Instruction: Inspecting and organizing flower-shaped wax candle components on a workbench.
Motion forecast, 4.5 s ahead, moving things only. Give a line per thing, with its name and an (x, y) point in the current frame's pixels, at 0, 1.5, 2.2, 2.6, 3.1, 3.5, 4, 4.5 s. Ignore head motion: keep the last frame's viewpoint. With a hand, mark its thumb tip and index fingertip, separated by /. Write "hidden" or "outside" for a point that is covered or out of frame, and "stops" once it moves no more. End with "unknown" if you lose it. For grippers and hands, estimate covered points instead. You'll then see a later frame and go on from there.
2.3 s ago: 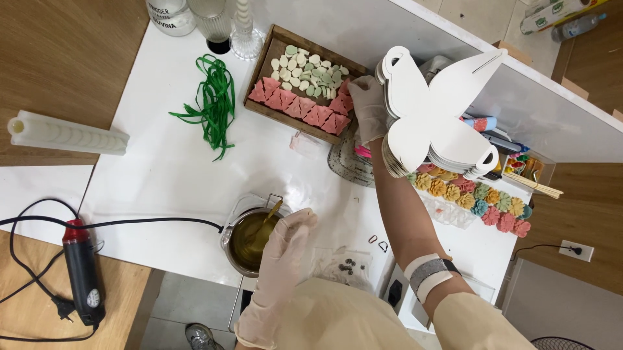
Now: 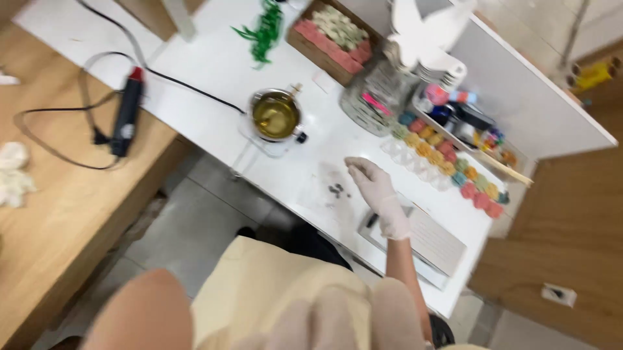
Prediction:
right hand: (351, 165)/(348, 158) (304, 92)/(296, 79) (291, 76)/(280, 74) (292, 86)/(281, 83) (372, 103)/(362, 98) (442, 154)/(433, 147) (418, 173)/(415, 163) (405, 180)/(402, 178)

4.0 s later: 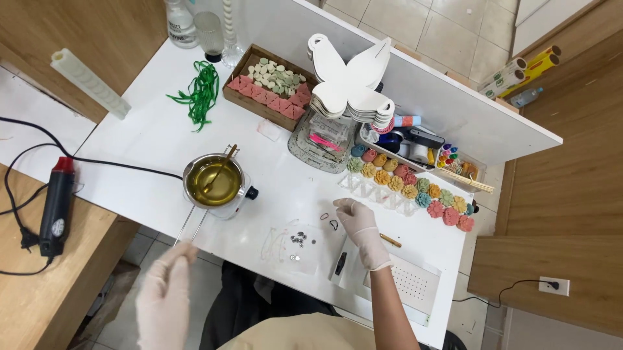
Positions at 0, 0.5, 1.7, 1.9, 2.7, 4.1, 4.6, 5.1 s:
clear plastic bag with wicks and metal tabs: (292, 247) (292, 247) (292, 247) (292, 247) (292, 247) (292, 247) (291, 239) (288, 220)
left hand: (184, 261)/(189, 245) (240, 238)/(247, 227) (215, 262)/(220, 247) (218, 263)/(224, 248) (304, 251)/(308, 241) (257, 242)/(252, 235) (271, 223)/(266, 227) (266, 220)/(261, 224)
right hand: (342, 213)/(338, 204) (343, 218)/(339, 217) (306, 176)/(309, 175) (311, 177)/(311, 178) (437, 205)/(436, 206) (316, 220)/(315, 217) (320, 226)/(318, 222) (305, 193)/(303, 191)

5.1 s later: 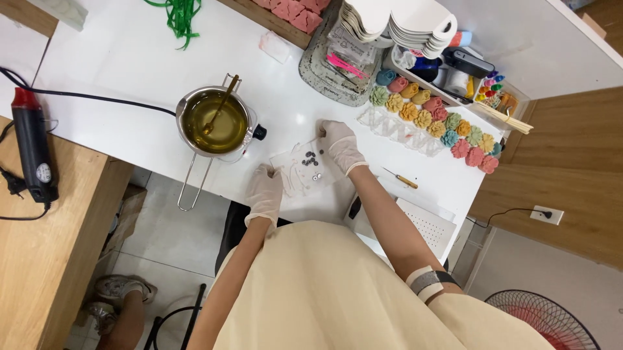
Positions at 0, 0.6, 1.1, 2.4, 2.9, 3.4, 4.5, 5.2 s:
clear plastic bag with wicks and metal tabs: (304, 167) (289, 159) stops
wooden-handled awl: (403, 180) (400, 174) (397, 169) (338, 97) stops
left hand: (278, 170)/(273, 174) (270, 166)/(265, 177) (271, 175)/(267, 182) (261, 204)/(256, 207) outside outside (454, 214)/(454, 189) (457, 216)/(461, 199)
right hand: (323, 137)/(321, 135) (346, 129)/(343, 119) (401, 178)/(401, 170) (326, 133)/(324, 127) (322, 180)/(319, 168) (357, 219)/(358, 208) (520, 183)/(517, 174) (486, 149)/(482, 141)

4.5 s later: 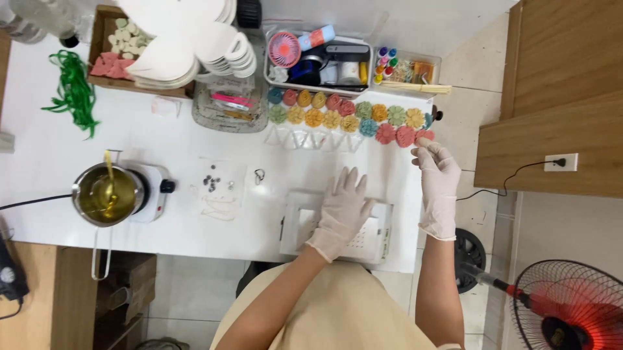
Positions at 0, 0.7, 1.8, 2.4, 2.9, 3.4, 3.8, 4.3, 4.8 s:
short white candle wick: hidden hidden hidden hidden (215, 221) (215, 221) (215, 221) (217, 216) (210, 240)
left hand: (371, 202)/(364, 176) (358, 206)/(353, 187) (251, 249)/(229, 231) (250, 249)/(229, 231) (250, 248)/(229, 231) (251, 241)/(236, 227) (255, 240)/(238, 221) (254, 239)/(236, 219) (228, 239)/(224, 234)
right hand: (422, 150)/(420, 142) (385, 126)/(381, 119) (221, 220)/(223, 214) (223, 216)/(227, 211) (229, 206)/(233, 199) (245, 213)/(240, 207) (238, 215)/(234, 211) (235, 210)/(234, 206) (232, 232)/(231, 226)

